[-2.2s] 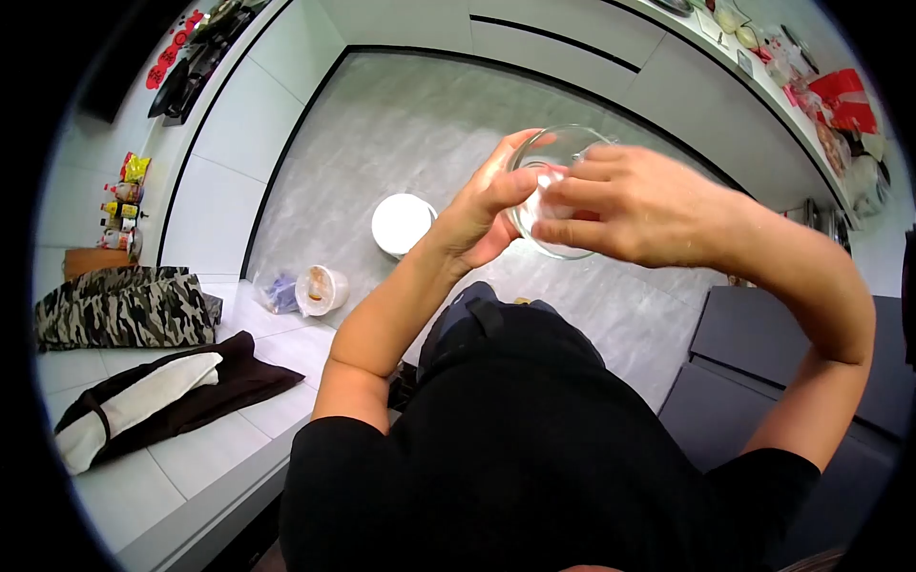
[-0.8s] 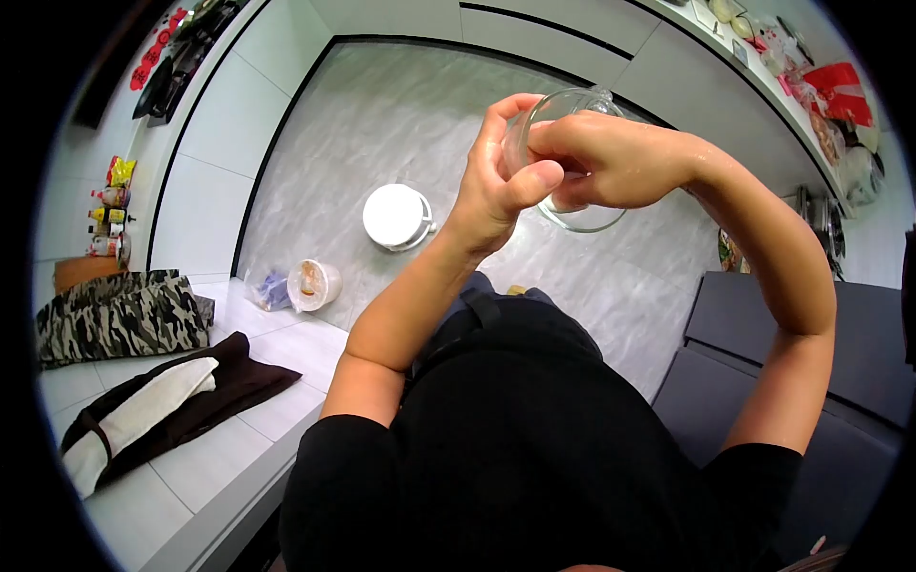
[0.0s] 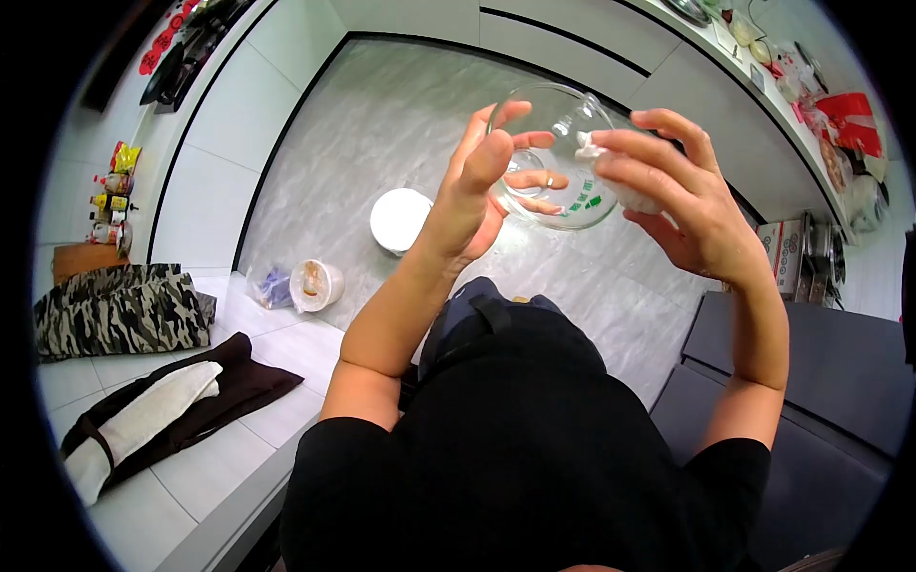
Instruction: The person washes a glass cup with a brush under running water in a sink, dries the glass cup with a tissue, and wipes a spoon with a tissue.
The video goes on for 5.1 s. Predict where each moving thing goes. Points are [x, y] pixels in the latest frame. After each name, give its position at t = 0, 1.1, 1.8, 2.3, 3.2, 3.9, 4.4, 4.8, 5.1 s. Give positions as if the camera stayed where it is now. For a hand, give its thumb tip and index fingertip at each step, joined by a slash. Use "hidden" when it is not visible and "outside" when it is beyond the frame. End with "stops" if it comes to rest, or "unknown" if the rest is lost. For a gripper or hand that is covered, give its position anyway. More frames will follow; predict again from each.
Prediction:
clear glass cup with green logo: [552, 157] [594, 156] [613, 177] [626, 140] [593, 253] [609, 278] [610, 203] [589, 164] [541, 133]
small crumpled white tissue: [604, 160] [651, 135] [642, 117] [658, 186] [663, 221] [664, 193] [699, 161] [654, 199] [648, 119]
left hand: [493, 132]/[526, 108] [575, 238]/[538, 209] [613, 247]/[591, 224] [628, 244]/[586, 213] [625, 310]/[609, 277] [584, 352]/[567, 287] [619, 292]/[599, 275] [611, 253]/[587, 237] [587, 213]/[586, 216]
right hand: [638, 199]/[613, 172] [687, 148]/[640, 76] [655, 90]/[596, 68] [682, 181]/[658, 138] [650, 264]/[604, 209] [657, 194]/[643, 227] [692, 222]/[687, 145] [629, 234]/[662, 205] [634, 167]/[666, 112]

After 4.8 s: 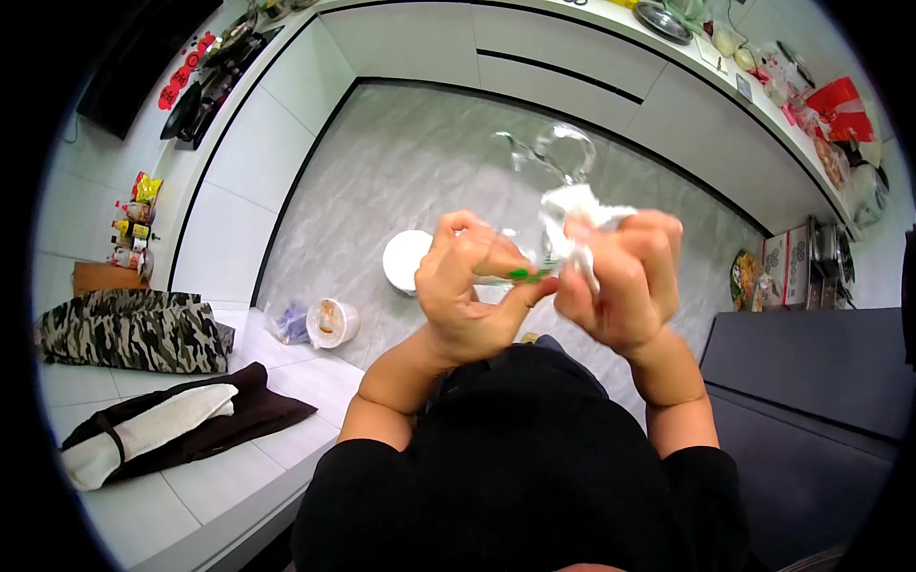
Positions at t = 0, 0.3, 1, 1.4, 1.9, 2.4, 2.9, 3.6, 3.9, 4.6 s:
clear glass cup with green logo: [522, 203] [476, 182] [513, 237] [540, 239] [548, 213] [525, 180] [551, 218] [565, 172] [568, 161] [527, 146]
small crumpled white tissue: [575, 226] [555, 156] [494, 164] [583, 115] [590, 144] [632, 186] [556, 139] [548, 202] [700, 124] [588, 146]
left hand: [553, 279]/[520, 267] [527, 246]/[511, 249] [524, 308]/[483, 287] [517, 331]/[462, 288] [534, 312]/[468, 254] [531, 265]/[473, 232] [539, 330]/[484, 263] [533, 220]/[513, 200] [483, 166]/[529, 165] [554, 231]/[560, 248]
right hand: [560, 261]/[576, 230] [553, 200]/[563, 147] [538, 188]/[520, 160] [588, 69]/[547, 74] [647, 191]/[607, 94] [612, 250]/[639, 163] [608, 130]/[551, 133] [561, 211]/[586, 211] [680, 134]/[680, 95] [612, 129]/[576, 97]

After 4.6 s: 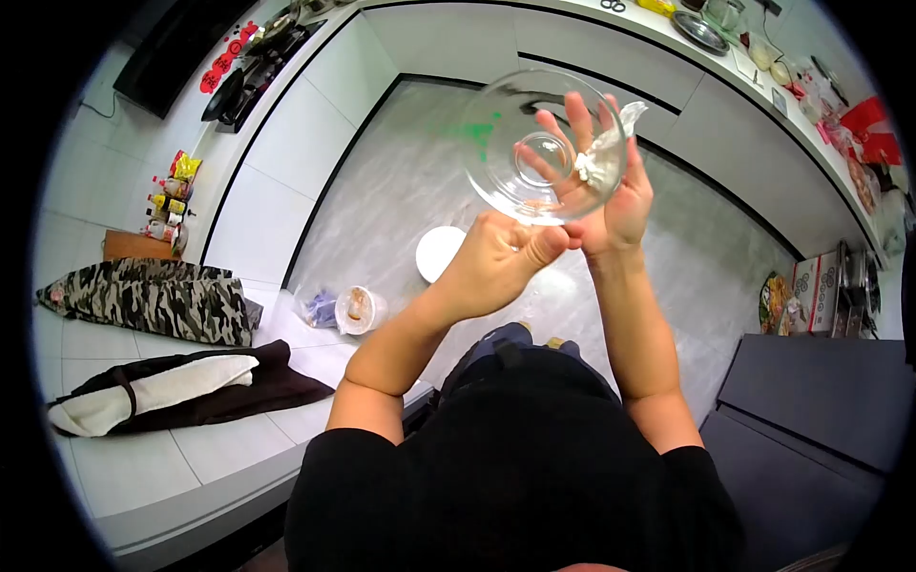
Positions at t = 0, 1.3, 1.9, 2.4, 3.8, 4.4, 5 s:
clear glass cup with green logo: [541, 149] [469, 122] [494, 42] [385, 188] [380, 423] [417, 566] outside
small crumpled white tissue: [604, 152] [509, 81] [493, 41] [415, 190] [294, 312] hidden hidden
left hand: [558, 231]/[570, 250] [461, 168]/[420, 169] [512, 62]/[481, 66] [420, 198]/[400, 218] [380, 435]/[387, 432] outside outside
right hand: [628, 136]/[593, 102] [511, 104]/[485, 69] [524, 47]/[515, 41] [424, 182]/[417, 191] [282, 311]/[288, 311] [398, 369]/[400, 370] [371, 513]/[374, 511]

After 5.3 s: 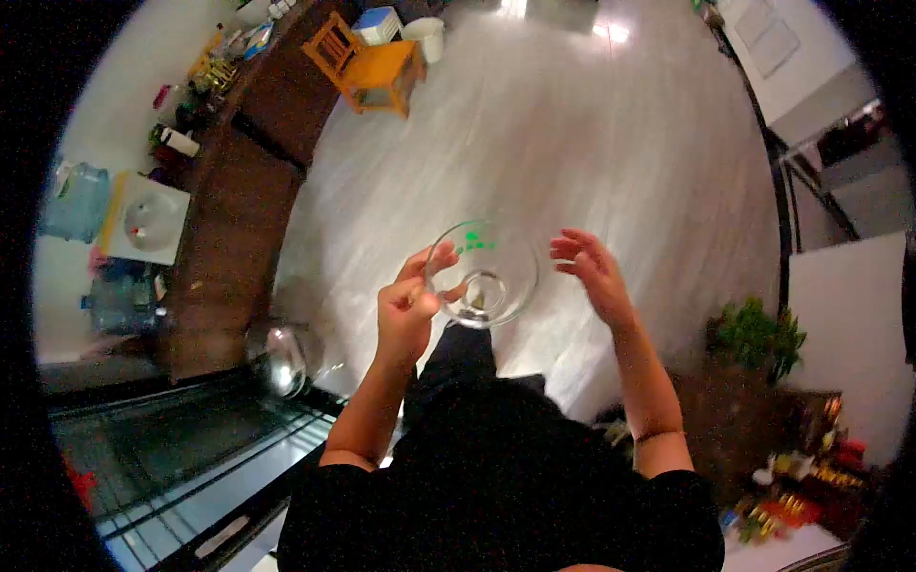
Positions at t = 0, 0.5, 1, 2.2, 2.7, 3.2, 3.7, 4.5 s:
clear glass cup with green logo: [482, 275] [656, 23] outside outside outside outside stops
left hand: [430, 293]/[451, 279] [639, 20]/[629, 25] outside outside outside outside stops
right hand: [577, 254]/[563, 232] [673, 25]/[668, 29] outside outside outside outside outside outside

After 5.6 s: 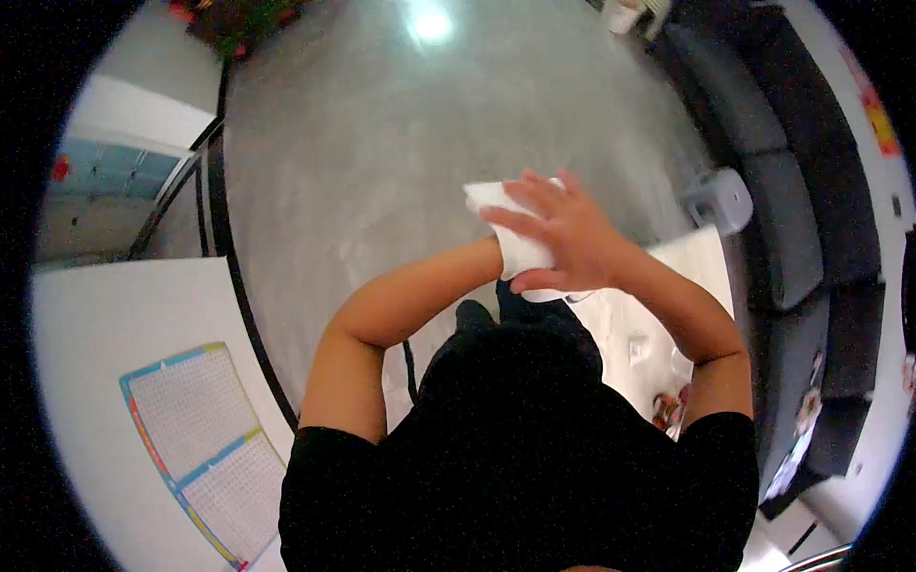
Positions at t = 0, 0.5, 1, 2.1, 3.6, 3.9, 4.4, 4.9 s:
clear glass cup with green logo: [575, 293] [540, 11] outside outside hidden hidden hidden hidden
large white tissue: [515, 236] [475, 17] outside outside hidden hidden hidden hidden
left hand: [569, 207]/[585, 204] outside/[527, 6] outside outside unknown
right hand: [516, 270]/[495, 209] [466, 37]/[456, 17] outside outside unknown

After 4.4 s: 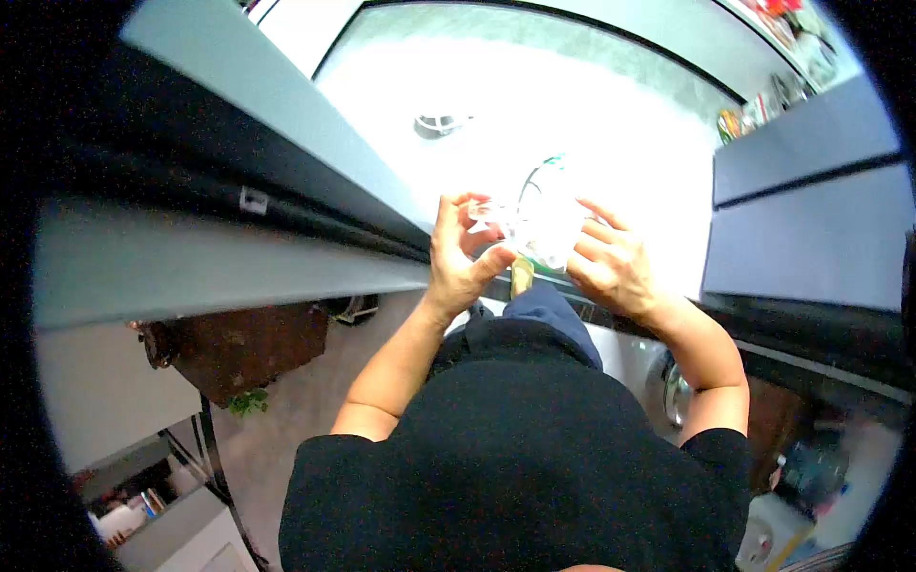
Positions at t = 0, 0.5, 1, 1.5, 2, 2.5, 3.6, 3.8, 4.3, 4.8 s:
clear glass cup with green logo: [541, 214] [549, 17] outside outside outside outside outside outside outside outside
large white tissue: [550, 226] [539, 17] outside outside outside outside outside outside outside outside
left hand: [514, 249]/[483, 194] outside/[523, 4] outside outside outside outside outside outside outside outside
right hand: [571, 260]/[574, 258] [543, 36]/[537, 7] outside outside outside outside outside outside outside outside

